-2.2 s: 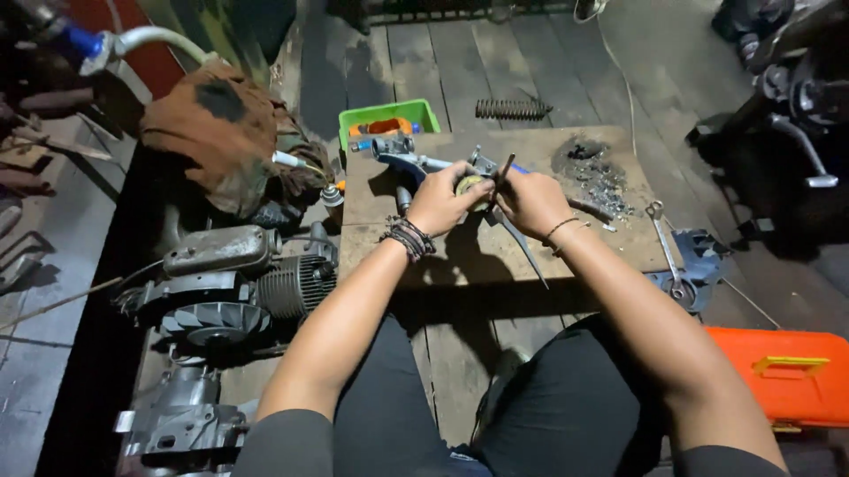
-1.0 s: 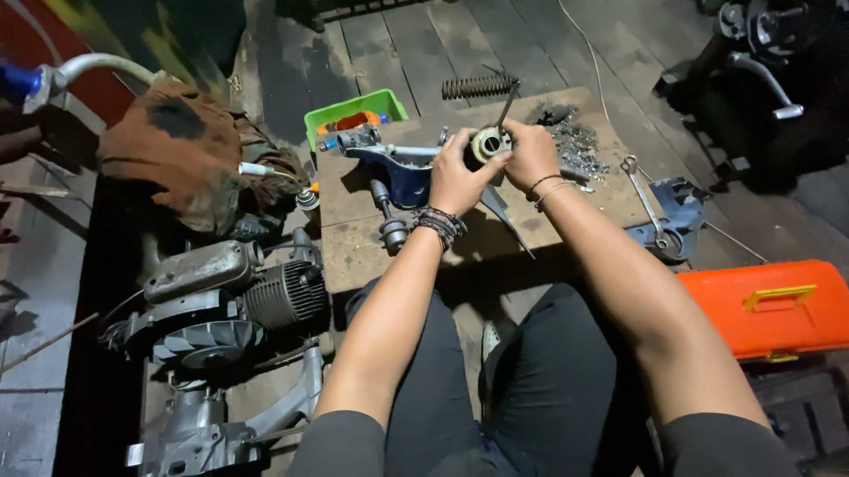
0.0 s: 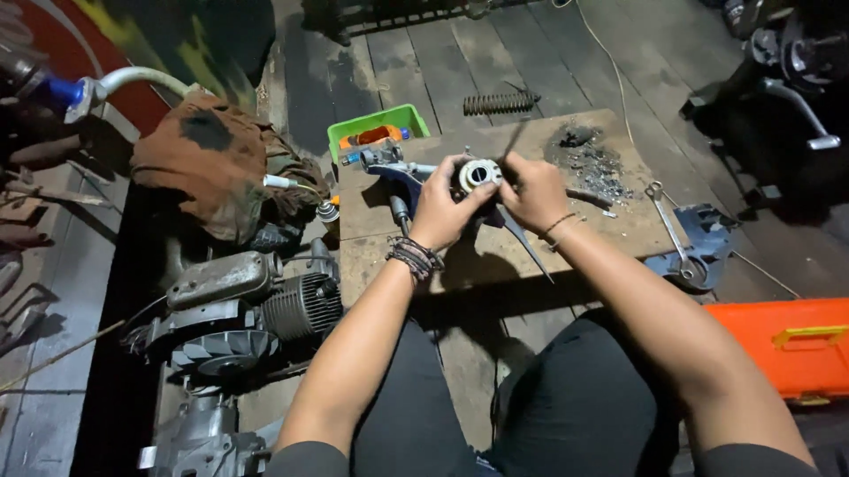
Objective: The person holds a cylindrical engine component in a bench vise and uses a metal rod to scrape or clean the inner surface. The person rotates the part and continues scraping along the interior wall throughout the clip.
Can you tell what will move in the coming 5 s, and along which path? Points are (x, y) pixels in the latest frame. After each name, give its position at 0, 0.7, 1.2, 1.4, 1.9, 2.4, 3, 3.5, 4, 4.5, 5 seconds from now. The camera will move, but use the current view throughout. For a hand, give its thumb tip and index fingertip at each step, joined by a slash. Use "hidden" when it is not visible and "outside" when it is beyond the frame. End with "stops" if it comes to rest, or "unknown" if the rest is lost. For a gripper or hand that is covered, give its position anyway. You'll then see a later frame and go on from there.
thin dark metal rod: (509, 147) (503, 151) (519, 147) (528, 154) (504, 174) (498, 181) (500, 179) (496, 182) (508, 171) (503, 176) (510, 178)
left hand: (494, 190)/(474, 167) (482, 176)/(473, 159) (484, 190)/(473, 164) stops
right hand: (504, 182)/(503, 169) (497, 180)/(500, 184) (497, 178)/(505, 181) (498, 174)/(505, 172) (501, 198)/(501, 197) (498, 200)/(499, 195) (503, 195)/(503, 194) (497, 198)/(500, 199) (503, 191)/(503, 193) (502, 198)/(501, 193) (503, 195)/(502, 185)

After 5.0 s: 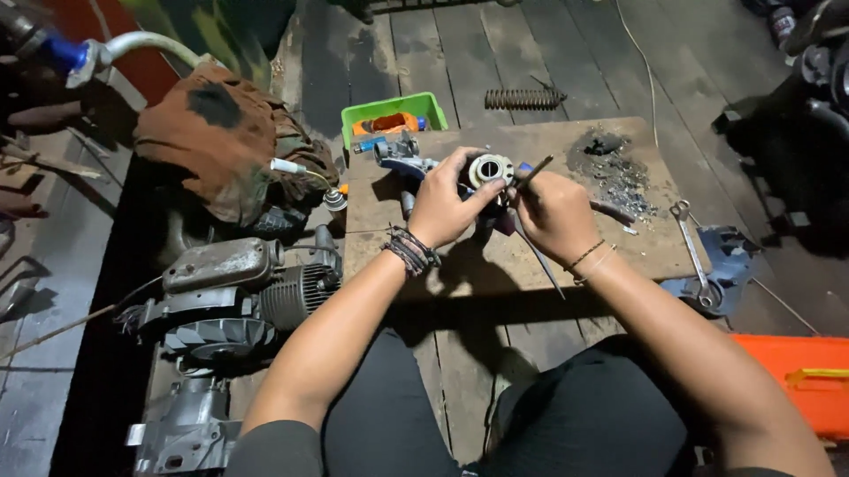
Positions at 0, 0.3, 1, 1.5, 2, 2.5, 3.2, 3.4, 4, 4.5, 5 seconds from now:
thin dark metal rod: (529, 176) (535, 176) (524, 181) (534, 181) (539, 180) (520, 187) (515, 188) (518, 188) (524, 180) (521, 182) (516, 187)
right hand: (520, 194)/(520, 183) (521, 190)/(525, 187) (516, 194)/(515, 187) (516, 191)/(515, 181) (515, 190)/(515, 183) (512, 200)/(512, 193) (516, 200)/(519, 198) (510, 199)/(514, 191) (515, 194)/(514, 189) (515, 196)/(518, 197) (515, 204)/(518, 203)

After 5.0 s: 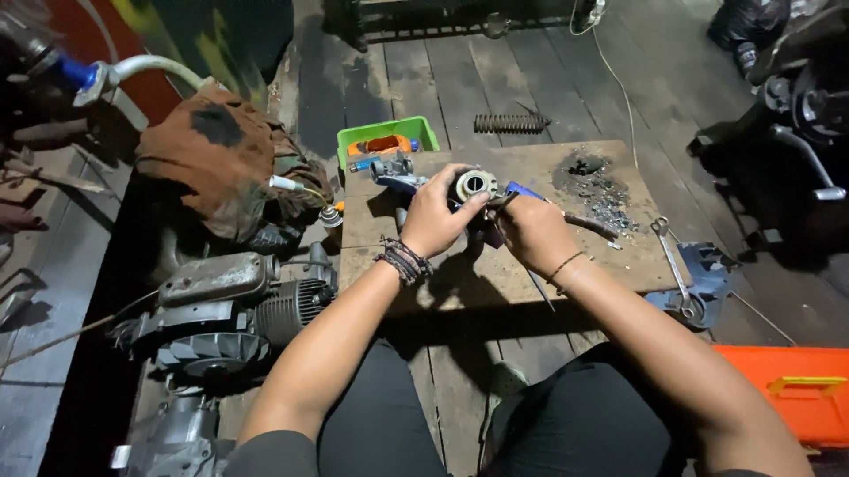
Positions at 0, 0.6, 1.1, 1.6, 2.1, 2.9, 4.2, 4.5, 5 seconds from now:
right hand: (502, 219)/(505, 217) (504, 215)/(506, 216) (501, 213)/(505, 212) (504, 208)/(506, 207) (505, 212)/(505, 208) (502, 211)/(503, 206) (497, 206)/(501, 198) (500, 209)/(501, 205) (499, 214)/(500, 211)

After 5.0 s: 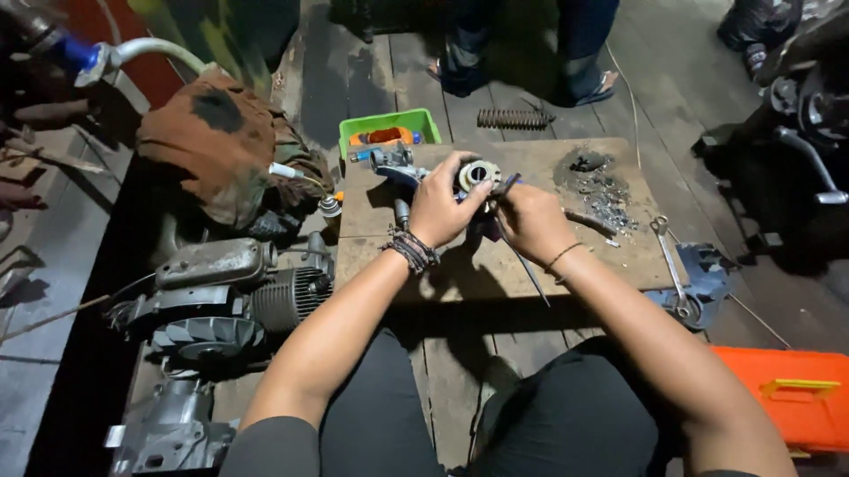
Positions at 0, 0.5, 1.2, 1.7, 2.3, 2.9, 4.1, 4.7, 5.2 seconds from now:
thin dark metal rod: (503, 189) (519, 179) (526, 173) (511, 190) (522, 180) (527, 175) (577, 158) (558, 157) (541, 168)
right hand: (504, 209)/(505, 207) (514, 202)/(516, 201) (518, 195)/(521, 200) (503, 212)/(508, 203) (512, 200)/(512, 193) (521, 205)/(521, 200) (542, 175)/(543, 185) (522, 179)/(528, 196) (518, 183)/(527, 196)

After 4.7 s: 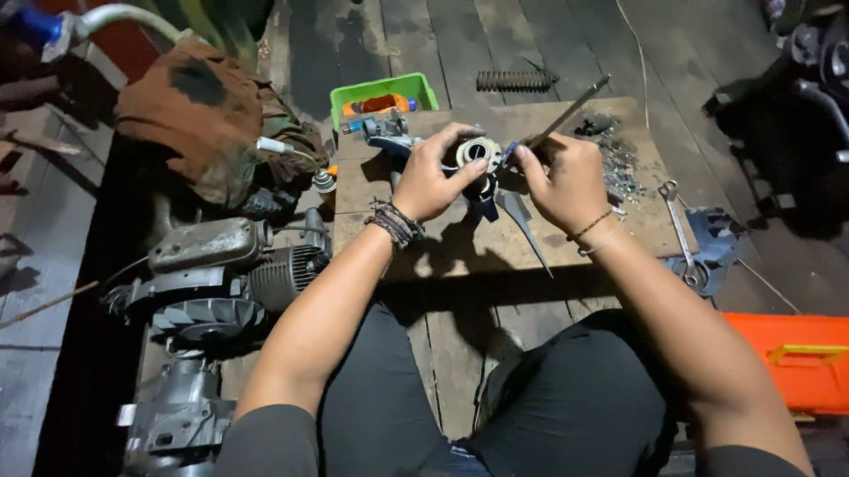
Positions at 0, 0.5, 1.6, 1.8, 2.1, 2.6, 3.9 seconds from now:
cylindrical metal part with cream collar: (478, 156) (471, 152) (472, 142) (472, 139) (473, 141) (469, 145) (471, 155)
thin dark metal rod: (558, 122) (540, 135) (545, 137) (517, 152) (532, 135) (542, 138) (517, 144)
left hand: (485, 163)/(482, 134) (478, 158)/(475, 129) (482, 154)/(470, 125) (483, 152)/(469, 123) (490, 156)/(467, 126) (488, 159)/(460, 125) (494, 173)/(478, 131)
right hand: (520, 147)/(526, 165) (516, 152)/(526, 165) (512, 159)/(518, 165) (505, 176)/(508, 172) (512, 162)/(515, 169) (511, 154)/(516, 160) (504, 168)/(506, 168)

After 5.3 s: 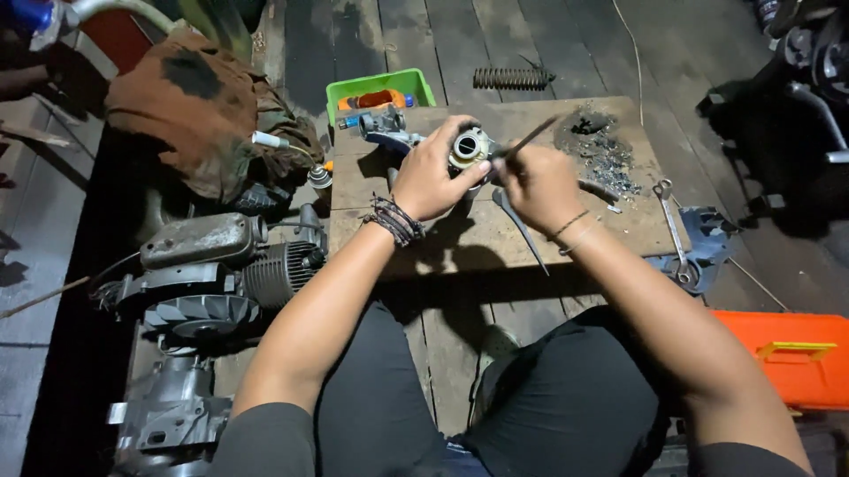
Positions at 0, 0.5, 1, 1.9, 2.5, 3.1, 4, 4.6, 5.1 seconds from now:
thin dark metal rod: (525, 140) (537, 140) (539, 142) (524, 149) (507, 153) (531, 138) (525, 138) (522, 156) (556, 129)
left hand: (482, 168)/(475, 125) (493, 174)/(476, 129) (491, 172)/(464, 126) (492, 183)/(465, 140) (495, 184)/(471, 142) (498, 180)/(469, 142) (487, 165)/(469, 132) (491, 169)/(477, 133) (488, 163)/(473, 127)
right hand: (499, 166)/(508, 170) (517, 159)/(521, 167) (508, 158)/(514, 161) (507, 168)/(507, 167) (498, 181)/(499, 176) (497, 171)/(509, 176) (506, 161)/(508, 174) (501, 176)/(503, 173) (511, 153)/(517, 167)

